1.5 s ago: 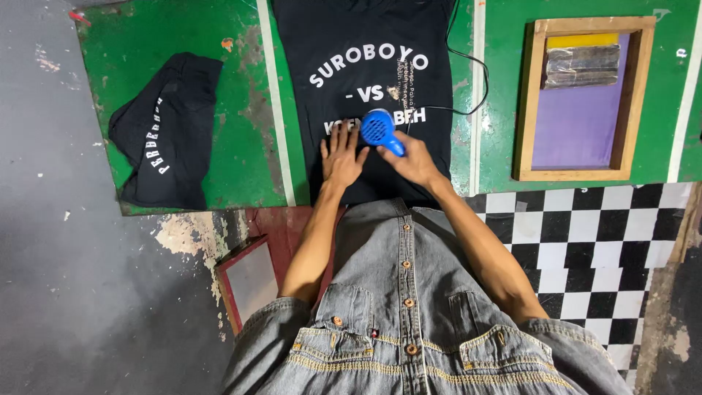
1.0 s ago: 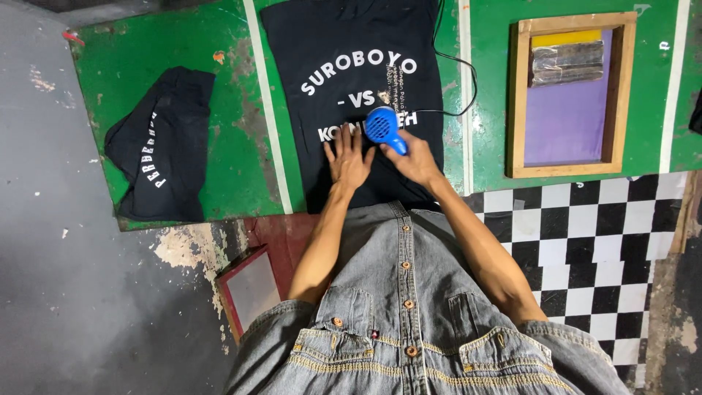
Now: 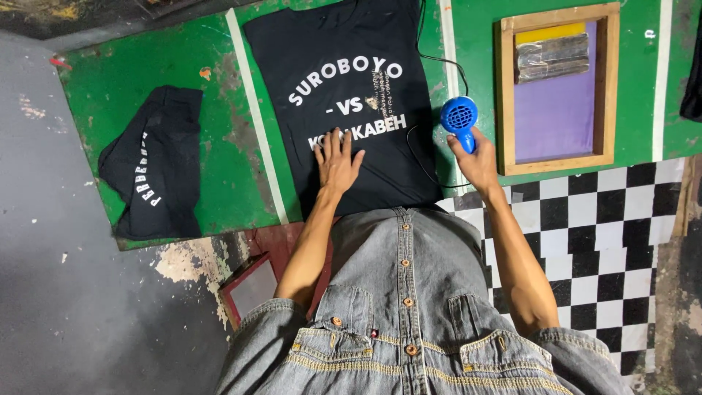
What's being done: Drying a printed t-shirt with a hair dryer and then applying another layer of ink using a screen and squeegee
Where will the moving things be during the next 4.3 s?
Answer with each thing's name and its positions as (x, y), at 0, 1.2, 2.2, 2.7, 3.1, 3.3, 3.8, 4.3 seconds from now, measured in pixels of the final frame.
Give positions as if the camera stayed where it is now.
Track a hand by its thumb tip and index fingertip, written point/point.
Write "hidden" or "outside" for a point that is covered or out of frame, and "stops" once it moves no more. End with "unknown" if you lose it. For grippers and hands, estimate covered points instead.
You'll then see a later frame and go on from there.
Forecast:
blue hair dryer: (460, 116) (421, 130) (372, 112) (370, 112) (313, 136) (308, 117) (364, 89) (323, 90)
left hand: (363, 152)/(349, 132) (339, 167)/(323, 147) (357, 140)/(344, 115) (371, 140)/(358, 120) (381, 133)/(367, 105) (363, 129)/(348, 104) (335, 123)/(311, 103) (380, 103)/(364, 75)
right hand: (446, 137)/(456, 143) (411, 149)/(418, 152) (368, 134)/(374, 132) (368, 133)/(376, 132) (344, 137)/(345, 126) (344, 120)/(324, 94) (358, 111)/(365, 110) (327, 110)/(331, 100)

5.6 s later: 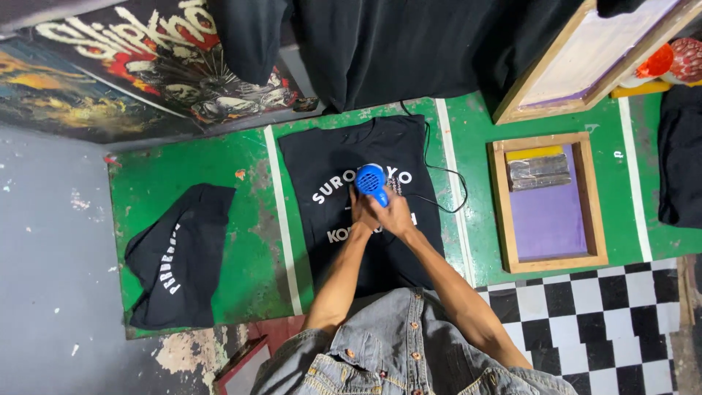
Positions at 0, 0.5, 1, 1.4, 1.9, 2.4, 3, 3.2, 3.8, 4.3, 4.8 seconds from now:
blue hair dryer: (371, 181) (374, 178) (415, 175) (379, 184) (361, 190) (418, 181) (388, 189) (368, 185) (405, 179) (376, 182) (357, 184)
left hand: (387, 199)/(379, 176) (395, 192)/(391, 170) (336, 202)/(323, 184) (366, 199)/(354, 179) (408, 204)/(407, 181) (351, 203)/(342, 183) (375, 203)/(369, 180) (400, 194)/(396, 172) (343, 204)/(328, 187) (400, 206)/(385, 185) unknown
right hand: (371, 194)/(377, 194) (377, 191)/(383, 186) (405, 193)/(409, 196) (376, 201)/(382, 197) (371, 203)/(375, 194) (406, 198)/(412, 197) (386, 205)/(390, 202) (367, 202)/(374, 198) (397, 194)/(403, 196) (374, 200)/(376, 199) (358, 202)/(367, 186)

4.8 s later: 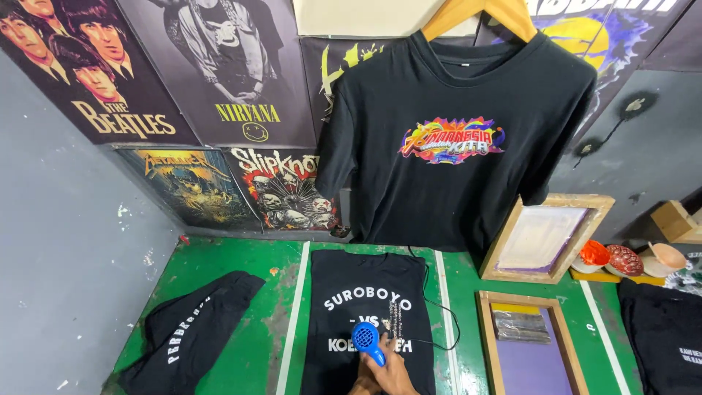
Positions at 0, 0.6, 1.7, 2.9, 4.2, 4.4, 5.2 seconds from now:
blue hair dryer: (366, 339) (395, 342) (394, 331) (375, 336) (375, 338) (381, 342) (344, 361)
right hand: (364, 355)/(374, 344) (388, 357)/(392, 358) (390, 346)/(392, 347) (374, 352)/(373, 354) (375, 354)/(376, 355) (379, 358)/(382, 361) (353, 378)/(358, 376)

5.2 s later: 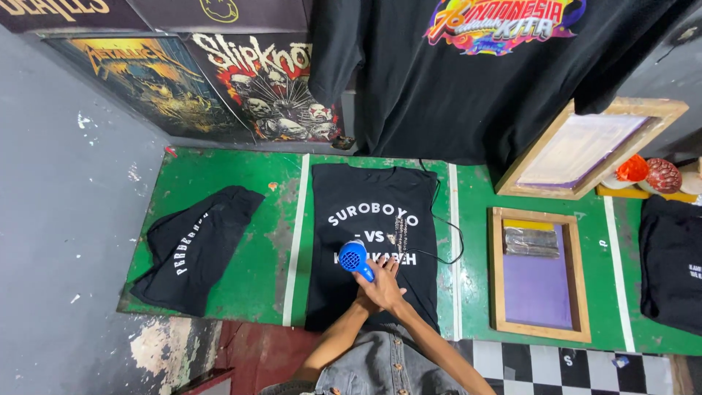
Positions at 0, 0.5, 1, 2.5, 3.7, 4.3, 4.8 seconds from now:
blue hair dryer: (353, 258) (392, 260) (401, 262) (409, 256) (400, 257) (383, 256) (373, 250)
left hand: (402, 289)/(398, 261) (372, 283)/(363, 260) (370, 278)/(356, 258) (388, 283)/(380, 261) (381, 280)/(377, 263) (387, 284)/(381, 267) (389, 282)/(390, 270)
right hand: (362, 273)/(367, 271) (388, 275)/(394, 276) (395, 277)/(403, 282) (401, 271)/(407, 274) (395, 270)/(402, 274) (377, 269)/(385, 270) (374, 266)/(380, 264)

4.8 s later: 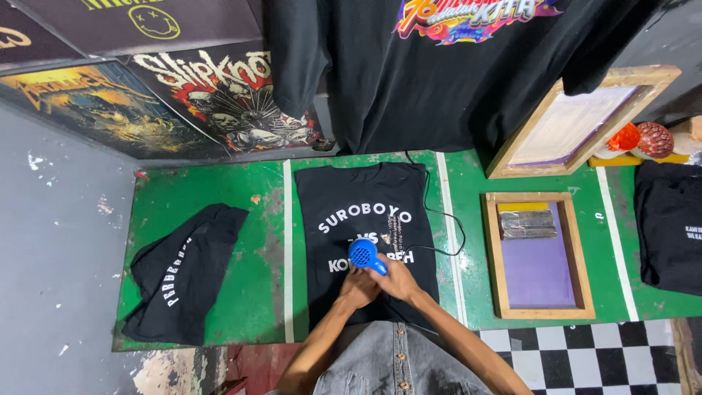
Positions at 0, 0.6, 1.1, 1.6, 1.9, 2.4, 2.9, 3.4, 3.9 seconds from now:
blue hair dryer: (364, 255) (390, 252) (337, 256) (386, 248) (387, 242) (326, 242) (365, 225) (383, 223) (353, 230)
left hand: (385, 280)/(385, 267) (356, 280)/(347, 262) (398, 271)/(395, 247) (363, 271)/(355, 248) (351, 258)/(338, 238) (348, 244)/(349, 221) (352, 240)/(337, 222) (361, 236)/(344, 221) (400, 243)/(391, 221)
right hand: (367, 271)/(373, 267) (387, 268)/(395, 270) (349, 269)/(352, 258) (382, 264)/(389, 262) (384, 258)/(391, 260) (331, 253)/(339, 246) (361, 240)/(368, 242) (375, 237)/(382, 243) (366, 239)/(374, 244)

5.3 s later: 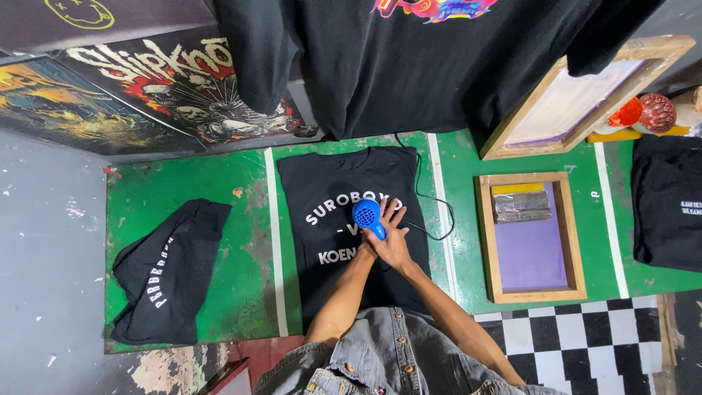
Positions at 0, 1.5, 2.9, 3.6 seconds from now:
blue hair dryer: (367, 215) (325, 222) (364, 243) (396, 226)
left hand: (405, 232)/(404, 209) (375, 224)/(366, 202) (377, 247)/(372, 229) (378, 250)/(367, 233)
right hand: (365, 228)/(372, 227) (327, 235)/(334, 223) (365, 257)/(373, 256) (389, 242)/(395, 244)

